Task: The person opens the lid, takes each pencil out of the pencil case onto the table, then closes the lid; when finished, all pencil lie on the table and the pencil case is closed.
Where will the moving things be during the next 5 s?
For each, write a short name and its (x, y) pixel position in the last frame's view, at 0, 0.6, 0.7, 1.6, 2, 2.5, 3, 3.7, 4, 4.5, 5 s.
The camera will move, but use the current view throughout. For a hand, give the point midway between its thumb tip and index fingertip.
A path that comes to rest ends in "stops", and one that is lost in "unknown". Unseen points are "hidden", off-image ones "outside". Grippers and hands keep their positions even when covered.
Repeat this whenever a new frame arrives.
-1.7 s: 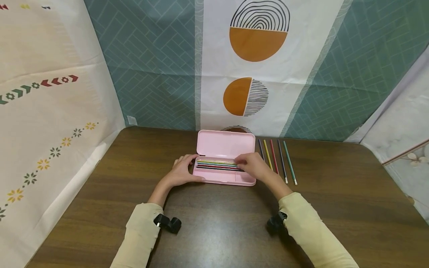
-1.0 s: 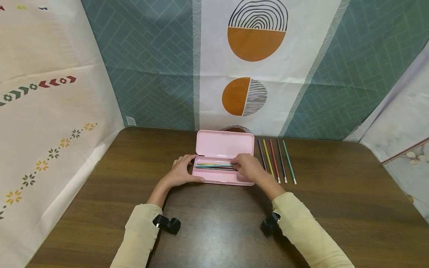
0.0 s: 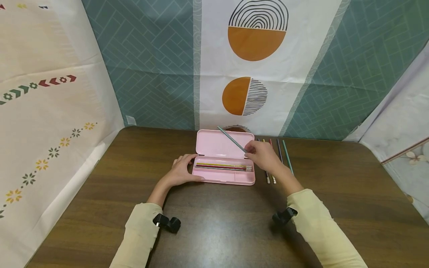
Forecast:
teal pencil: (237, 144) (258, 143) (261, 144) (296, 155) (298, 161) stops
right hand: (243, 153) (260, 150) (264, 150) (295, 161) (298, 166) (297, 165) (289, 153) (242, 160) (231, 163) (228, 165) (227, 167)

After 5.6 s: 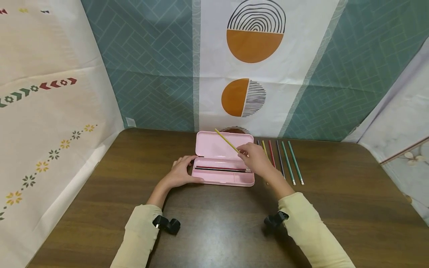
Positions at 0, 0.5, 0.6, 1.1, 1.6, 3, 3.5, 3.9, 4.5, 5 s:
yellow pencil: (234, 147) (260, 145) (265, 144) (291, 147) (303, 159) (302, 163) stops
right hand: (236, 154) (259, 147) (264, 146) (289, 148) (301, 160) (287, 157) (257, 159) (236, 160) (227, 167) (227, 169)

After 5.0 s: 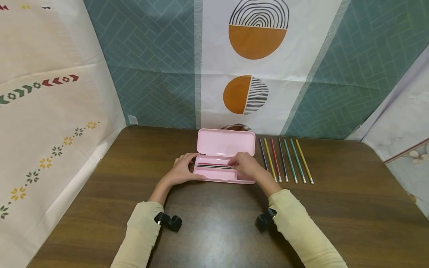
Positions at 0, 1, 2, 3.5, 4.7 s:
red pencil: (224, 165) (231, 145) (281, 144) (312, 162) (312, 162)
right hand: (228, 167) (235, 153) (280, 147) (311, 164) (276, 158)

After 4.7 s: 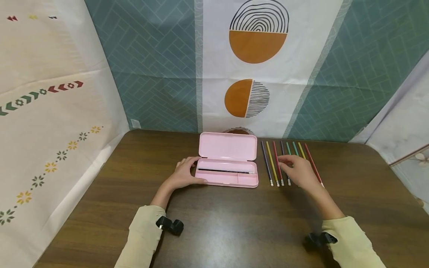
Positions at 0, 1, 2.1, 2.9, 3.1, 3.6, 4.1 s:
black pencil: (226, 171) (225, 171) (226, 162) (255, 143) (263, 141) (288, 141) (310, 152)
right hand: (277, 161) (231, 170) (232, 166) (256, 148) (264, 146) (287, 144) (308, 149)

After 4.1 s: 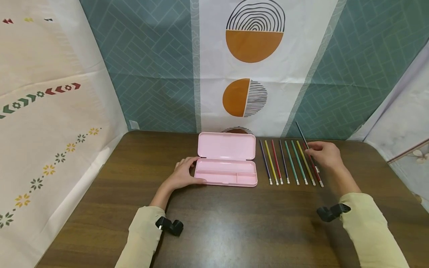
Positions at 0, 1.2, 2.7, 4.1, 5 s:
black pencil: (308, 150) (320, 163) stops
right hand: (306, 148) (319, 165) (256, 159) (232, 174) (232, 173)

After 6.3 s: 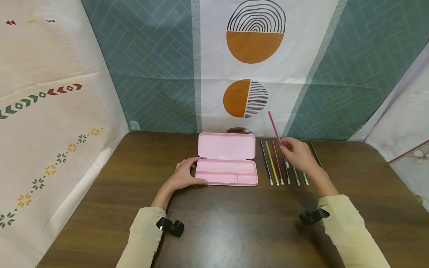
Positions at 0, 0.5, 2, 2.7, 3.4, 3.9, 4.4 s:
red pencil: (278, 139) (316, 146) (327, 166) stops
pink pencil case lid: (227, 146) (227, 146) (227, 146) (227, 146) (227, 146) (226, 152) (224, 166)
right hand: (279, 145) (315, 150) (328, 164) (271, 144) (251, 136) (251, 148) (247, 174)

